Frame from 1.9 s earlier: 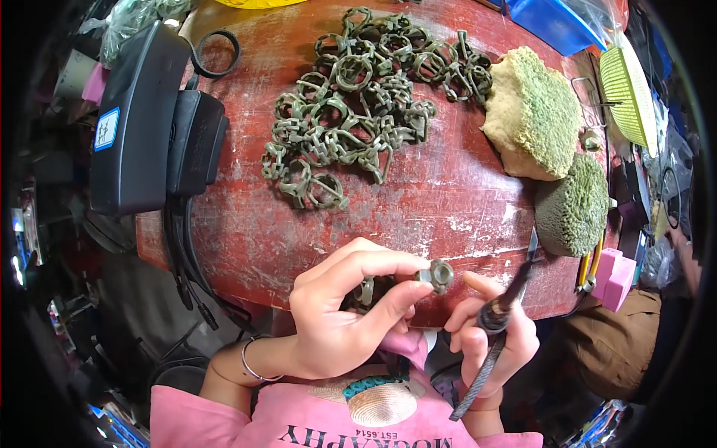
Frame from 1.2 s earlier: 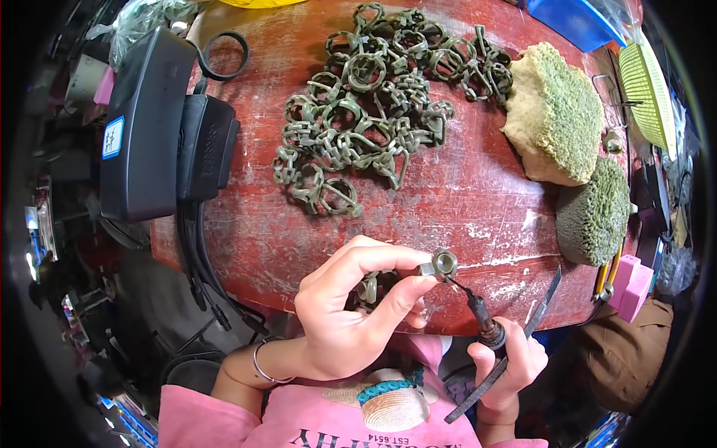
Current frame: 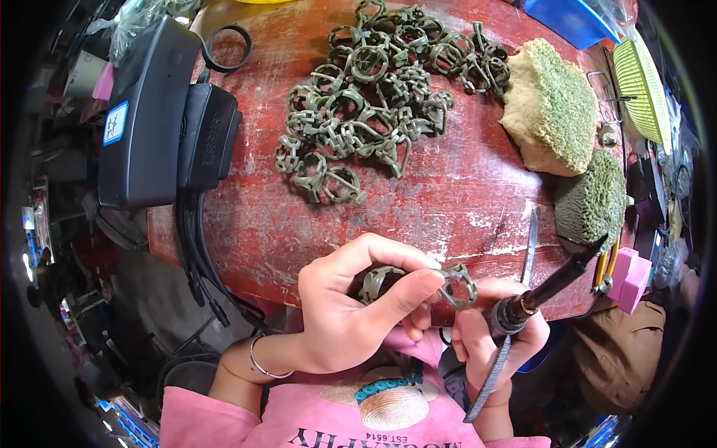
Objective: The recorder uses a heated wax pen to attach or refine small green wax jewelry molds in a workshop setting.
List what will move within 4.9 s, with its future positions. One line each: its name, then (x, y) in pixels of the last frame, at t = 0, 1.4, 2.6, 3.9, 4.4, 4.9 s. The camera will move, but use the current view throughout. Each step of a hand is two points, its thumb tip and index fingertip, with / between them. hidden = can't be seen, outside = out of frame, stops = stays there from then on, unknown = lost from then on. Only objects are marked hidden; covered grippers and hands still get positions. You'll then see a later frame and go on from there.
black heated wax pen: (536, 298) (540, 336) (557, 316) (555, 308) (548, 304) (538, 304)
green wax ring mold: (457, 286) (476, 311) (482, 309) (465, 297) (425, 274) (419, 283)
bunch of green wax ring molds: (379, 284) hidden (396, 313) (390, 298) (369, 284) (360, 297)
left hand: (430, 281)/(427, 269) (444, 343)/(458, 322) (447, 328)/(445, 303) (445, 308)/(438, 303) (418, 288)/(413, 277) (407, 304)/(399, 275)
right hand: (455, 311)/(471, 283) (455, 337)/(470, 319) (473, 329)/(485, 310) (481, 326)/(480, 312) (479, 315)/(478, 305) (466, 309)/(467, 299)

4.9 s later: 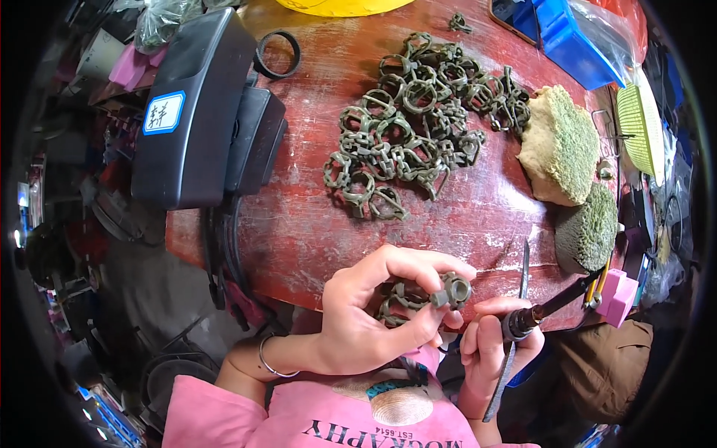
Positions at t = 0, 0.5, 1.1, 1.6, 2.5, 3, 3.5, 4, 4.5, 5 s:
black heated wax pen: (541, 311) (551, 324) (579, 319) (574, 312) (508, 322) (507, 322) (509, 323) (511, 323) (521, 330) (518, 334)
thin metal scraping blade: (518, 319) (523, 320) (561, 356) (560, 343) (516, 343) (516, 340) (517, 340) (518, 340) (521, 344) (520, 348)
green wax ring mold: (453, 291) (458, 296) (467, 288) (480, 287) (478, 280) (478, 281) (480, 280) (480, 278) (480, 285) (483, 290)
bunch of green wax ring molds: (401, 302) (404, 308) (427, 295) (443, 291) (442, 281) (441, 281) (442, 280) (442, 279) (440, 292) (437, 301)
left hand: (440, 309)/(437, 283) (441, 306)/(436, 280) (452, 297)/(467, 268) (475, 301)/(484, 269) (469, 292)/(476, 259) (474, 292)/(479, 261) (477, 290)/(485, 257) (477, 289)/(485, 257) (466, 299)/(475, 261) (467, 297)/(487, 267)
right hand: (481, 316)/(481, 307) (494, 330)/(491, 306) (560, 325)/(552, 318) (559, 313)/(552, 318) (479, 343)/(491, 330) (480, 344)/(492, 330) unknown

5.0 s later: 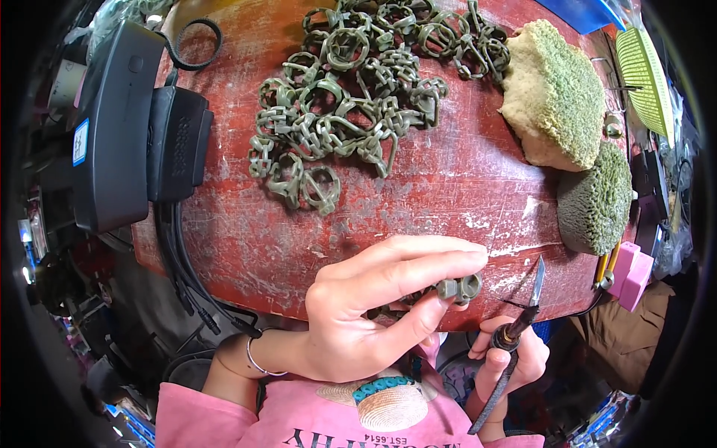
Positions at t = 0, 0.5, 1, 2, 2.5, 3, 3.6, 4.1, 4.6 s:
black heated wax pen: (515, 328) (512, 335) (520, 334) (538, 331) (568, 350) (564, 350) (563, 345) (546, 320) (527, 331)
thin metal scraping blade: (518, 345) (515, 347) (518, 345) (522, 342) (537, 339) (532, 339) (531, 338) (537, 342) (531, 346)
green wax ring mold: (459, 289) (460, 290) (455, 273) (461, 304) (476, 340) (474, 343) (475, 336) (467, 312) (470, 297)
bunch of green wax ring molds: (399, 305) (410, 278) (398, 272) (414, 306) (423, 347) (422, 341) (424, 335) (415, 315) (410, 310)
left hand: (439, 297)/(464, 259) (435, 300)/(465, 271) (426, 287)/(463, 278) (446, 314)/(469, 279) (465, 353)/(483, 310) (465, 354)/(481, 316) (466, 345)/(480, 312) (453, 322)/(474, 290) (444, 301)/(473, 273)

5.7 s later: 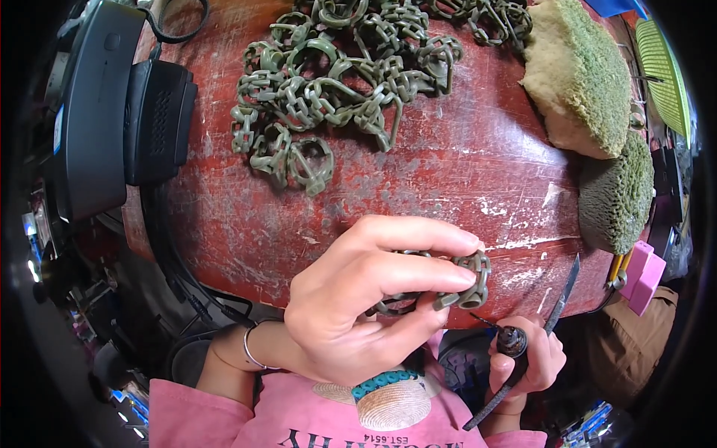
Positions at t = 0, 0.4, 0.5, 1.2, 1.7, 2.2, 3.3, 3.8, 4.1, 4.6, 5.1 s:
black heated wax pen: (511, 338) (510, 337) (509, 336) (510, 337) (510, 337) (509, 337) (533, 324) (523, 304) (522, 295) (529, 306) (575, 348)
thin metal scraping blade: (538, 342) (537, 342) (536, 342) (537, 342) (536, 342) (536, 342) (529, 350) (525, 338) (524, 335) (520, 341) (536, 346)
green wax ring mold: (470, 280) (470, 279) (470, 280) (470, 280) (469, 279) (468, 279) (460, 299) (299, 295) hidden hidden hidden
bunch of green wax ring molds: (401, 293) (400, 294) (399, 294) (398, 295) (396, 294) (395, 294) (381, 307) (286, 287) (261, 232) (317, 286) (375, 335)
green wax ring mold: (310, 165) (310, 165) (310, 165) (310, 165) (310, 165) (310, 165) (310, 165) (310, 165) (318, 178) (417, 251) (480, 325)
left hand: (447, 295)/(442, 277) (449, 297)/(443, 276) (449, 296)/(444, 276) (450, 296)/(443, 276) (448, 297)/(440, 275) (446, 299)/(438, 274) (422, 301)/(438, 272) (273, 294)/(325, 208) (309, 218)/(306, 171) (377, 275)/(382, 252) (444, 341)/(445, 324)

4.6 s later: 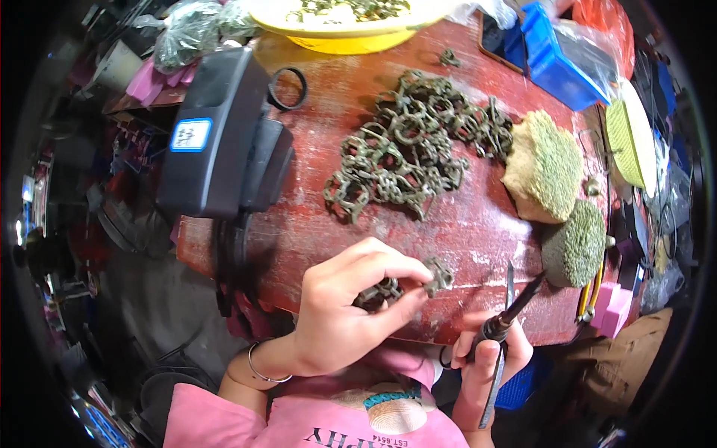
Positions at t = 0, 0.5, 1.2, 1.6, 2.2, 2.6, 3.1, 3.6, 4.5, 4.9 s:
black heated wax pen: (506, 317) (543, 336) (552, 335) (552, 338) (548, 337) (547, 335) (570, 335) (548, 341) (506, 340) (506, 340)
thin metal scraping blade: (503, 342) (514, 337) (519, 338) (516, 341) (513, 345) (514, 347) (551, 379) (530, 383) (516, 358) (517, 355)
bunch of green wax ring molds: (378, 295) (412, 326) (432, 330) (428, 332) (428, 336) (427, 332) (421, 312) stops
green wax ring mold: (437, 276) (475, 323) (480, 335) (476, 338) (474, 345) (475, 338) (468, 316) (470, 312) (472, 305) (472, 306)
left hand: (413, 290)/(422, 271) (454, 330)/(456, 314) (474, 356)/(482, 322) (472, 355)/(478, 330) (465, 355)/(477, 329) (465, 342)/(475, 325) (458, 320)/(468, 305) (456, 317)/(467, 300) (457, 309)/(466, 290) (461, 312)/(471, 289)
right hand: (481, 340)/(471, 316) (468, 347)/(478, 326) (481, 351)/(491, 339) (478, 357)/(485, 345) (485, 356)/(492, 351) (479, 352)/(482, 340) (564, 347)/(554, 339) (539, 356)/(534, 343) (498, 354)/(495, 346) (501, 353)/(496, 346)

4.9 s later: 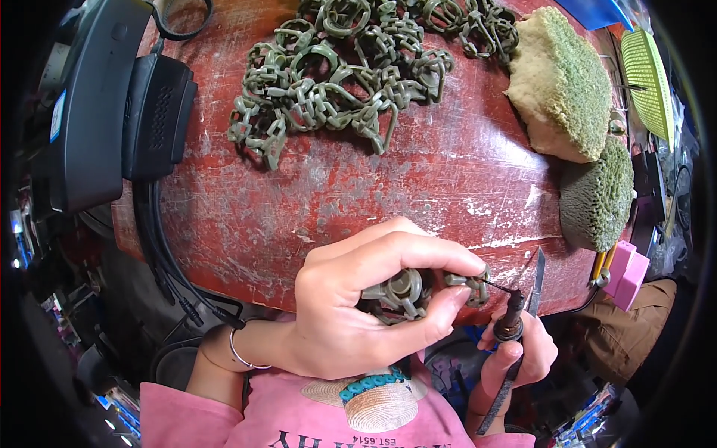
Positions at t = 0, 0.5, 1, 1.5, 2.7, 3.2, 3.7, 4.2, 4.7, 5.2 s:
black heated wax pen: (511, 317) (513, 317) (515, 317) (585, 303) (519, 332) (523, 330) (559, 303) (562, 330) stops
thin metal scraping blade: (523, 338) (523, 339) (524, 339) (562, 354) (528, 341) (528, 341) (526, 315) (527, 314) (529, 308) (532, 308)
bunch of green wax ring molds: (395, 295) (394, 296) (394, 296) (401, 294) (391, 293) (394, 286) (415, 324) (417, 313) stops
green wax ring mold: (468, 287) (469, 287) (469, 288) (470, 280) (474, 269) (473, 263) (485, 303) (491, 311) (491, 298) (490, 298)
left hand: (452, 294)/(466, 263) (453, 297)/(469, 263) (448, 293)/(460, 264) (459, 298)/(465, 259) (444, 306)/(469, 300) (443, 299)/(466, 293) (459, 318)/(488, 290) (467, 347)/(498, 296) (470, 325)/(491, 296) (467, 327)/(490, 297)
right hand: (505, 340)/(498, 319) (508, 340)/(500, 320) (508, 338)/(498, 322) (578, 317)/(562, 311) (489, 349)/(506, 325) (496, 352)/(504, 324) (473, 319)/(487, 303) (478, 332)/(485, 319) (470, 333)/(499, 302) (472, 344)/(499, 300)

